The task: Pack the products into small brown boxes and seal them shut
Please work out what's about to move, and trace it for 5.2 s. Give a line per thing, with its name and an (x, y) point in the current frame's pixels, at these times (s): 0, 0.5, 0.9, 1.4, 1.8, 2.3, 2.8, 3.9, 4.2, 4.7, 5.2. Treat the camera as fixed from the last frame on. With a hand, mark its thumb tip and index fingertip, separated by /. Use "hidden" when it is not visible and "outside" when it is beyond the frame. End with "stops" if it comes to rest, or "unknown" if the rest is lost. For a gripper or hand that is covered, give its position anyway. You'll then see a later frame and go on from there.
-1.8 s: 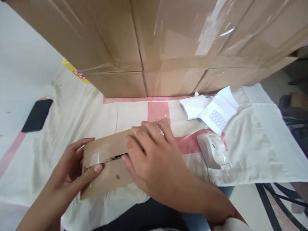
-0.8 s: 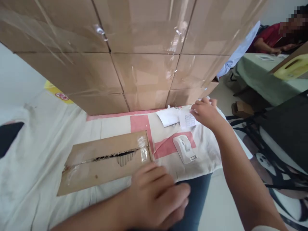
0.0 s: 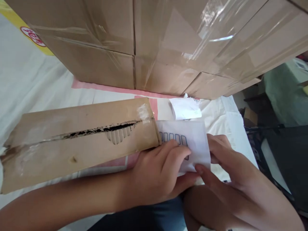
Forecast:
small brown box with torn taped seam: (84, 136) (84, 136) (84, 136) (84, 136) (84, 136) (84, 136) (84, 136) (85, 155) stops
white sheet of labels: (185, 142) (192, 145) (187, 144) (207, 145) (210, 134) stops
small white label sticker: hidden hidden hidden (190, 156) (194, 164) (198, 174) (193, 139) (141, 145) (140, 148) stops
left hand: (203, 177)/(189, 155) (186, 166)/(186, 159) (184, 162)/(185, 160) (178, 158)/(180, 164) (176, 153)/(179, 155) (190, 174)/(188, 169) (166, 154)/(172, 131) (117, 181)/(134, 145) (116, 182)/(134, 145) (116, 181)/(134, 144) (106, 173)/(135, 145)
right hand: (198, 161)/(189, 157) (195, 166)/(175, 160) (199, 165)/(178, 158) (221, 133)/(224, 143) (225, 130)/(220, 129) (195, 155)/(198, 167) (192, 144)/(191, 141) (149, 144)/(140, 143) (148, 144)/(148, 154) (149, 143)/(142, 150) (148, 143)/(139, 146)

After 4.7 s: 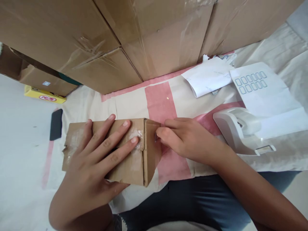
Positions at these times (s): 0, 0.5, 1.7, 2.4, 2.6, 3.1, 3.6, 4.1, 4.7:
small white label sticker: (157, 138) (157, 138) hidden (150, 156) (151, 158) (151, 160) (150, 157) (150, 153) hidden
left hand: (138, 170)/(139, 136) (130, 164)/(141, 137) (148, 177)/(136, 169) (149, 163)/(124, 184) (148, 165)/(124, 185) (149, 164)/(124, 184) (148, 162)/(127, 182) (148, 161)/(127, 181) (156, 158)/(130, 178)
right hand: (165, 131)/(161, 140) (163, 132)/(156, 136) (158, 149)/(149, 142) (157, 154)/(145, 143) (160, 156)/(148, 148) (165, 154)/(148, 155) (164, 154)/(146, 153) (156, 153)/(142, 142) (157, 150)/(151, 147)

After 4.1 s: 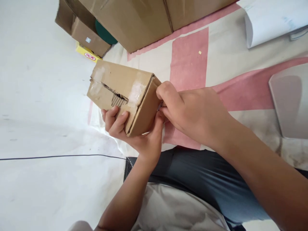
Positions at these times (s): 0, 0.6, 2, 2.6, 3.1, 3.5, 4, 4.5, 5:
small brown box with torn taped seam: (124, 96) (121, 93) (147, 58) (150, 49) (151, 47) (151, 48) (152, 45) (151, 44) (150, 44)
small white label sticker: (160, 107) hidden hidden hidden hidden hidden hidden (181, 86) (182, 86)
left hand: (156, 113)/(130, 115) (165, 115)/(133, 111) (166, 100)/(143, 89) (173, 93)/(149, 79) (172, 92)/(150, 79) (172, 92)/(149, 78) (173, 91)/(151, 76) (173, 92)/(151, 76) (173, 93)/(151, 73)
right hand: (166, 109)/(154, 93) (168, 104)/(163, 99) (177, 93)/(180, 85) (186, 89)/(185, 76) (185, 88)/(185, 81) (185, 89)/(186, 80) (189, 89)/(186, 77) (190, 89)/(187, 80) (190, 86)/(190, 82)

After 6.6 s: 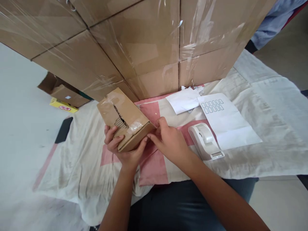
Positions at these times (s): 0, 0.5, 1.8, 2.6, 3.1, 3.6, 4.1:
small brown box with torn taped seam: (125, 119) (126, 118) (128, 115) (138, 114) (143, 112) stops
left hand: (145, 136)/(125, 138) (146, 137)/(125, 139) (143, 140)/(126, 139) (141, 141)/(125, 139) (145, 142)/(125, 140) stops
right hand: (151, 135)/(155, 128) (150, 135)/(157, 129) (150, 134)/(154, 129) (152, 135)/(158, 135) (155, 136)/(160, 137) stops

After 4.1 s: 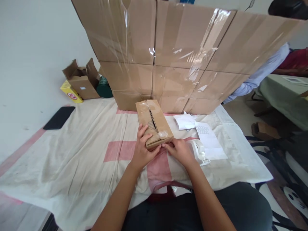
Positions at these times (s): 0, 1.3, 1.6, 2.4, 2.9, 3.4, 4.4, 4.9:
small brown box with torn taped seam: (154, 123) (151, 126) (201, 112) (228, 104) (231, 105) stops
small brown box with scuffed flap: (83, 81) (83, 81) (83, 81) (83, 81) (83, 81) (74, 77) (138, 135) (148, 143)
yellow product carton: (71, 92) (71, 92) (71, 92) (71, 92) (71, 92) (85, 108) (130, 158) (141, 147)
left hand: (160, 144)/(152, 136) (160, 145)/(153, 138) (218, 150)/(236, 147) (243, 113)/(241, 105) (146, 115)/(147, 116) unknown
right hand: (164, 144)/(166, 144) (163, 145)/(168, 146) (240, 148)/(235, 154) (307, 150)/(280, 147) (209, 132)/(207, 134) (71, 93)/(72, 84) (162, 148)/(159, 151) (178, 151)/(163, 148)

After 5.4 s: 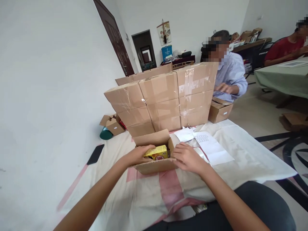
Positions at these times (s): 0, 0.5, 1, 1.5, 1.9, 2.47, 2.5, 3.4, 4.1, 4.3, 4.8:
small brown box with scuffed flap: (154, 154) (153, 160) (154, 164) (154, 179) (150, 178) (155, 165) (156, 164) (162, 167) stops
yellow product carton: (156, 153) (154, 159) (157, 174) (157, 174) (157, 174) (157, 174) (157, 174) hidden hidden hidden hidden
left hand: (151, 160)/(155, 149) (148, 168)/(154, 154) (146, 169)/(158, 161) (137, 189)/(146, 176) (130, 184)/(136, 175) (130, 178)/(140, 166) (129, 180)/(141, 165) (142, 165)/(144, 159) (141, 162)/(145, 164) (148, 166)/(149, 164) (168, 176)/(164, 160)
right hand: (172, 159)/(174, 162) (161, 176)/(171, 169) (168, 181)/(175, 167) (177, 207)/(180, 185) (168, 176)/(171, 174) (179, 182)/(169, 164) (179, 180)/(169, 165) (180, 166)/(181, 148) (180, 165)/(175, 160) (180, 163)/(174, 160) (212, 156)/(208, 157)

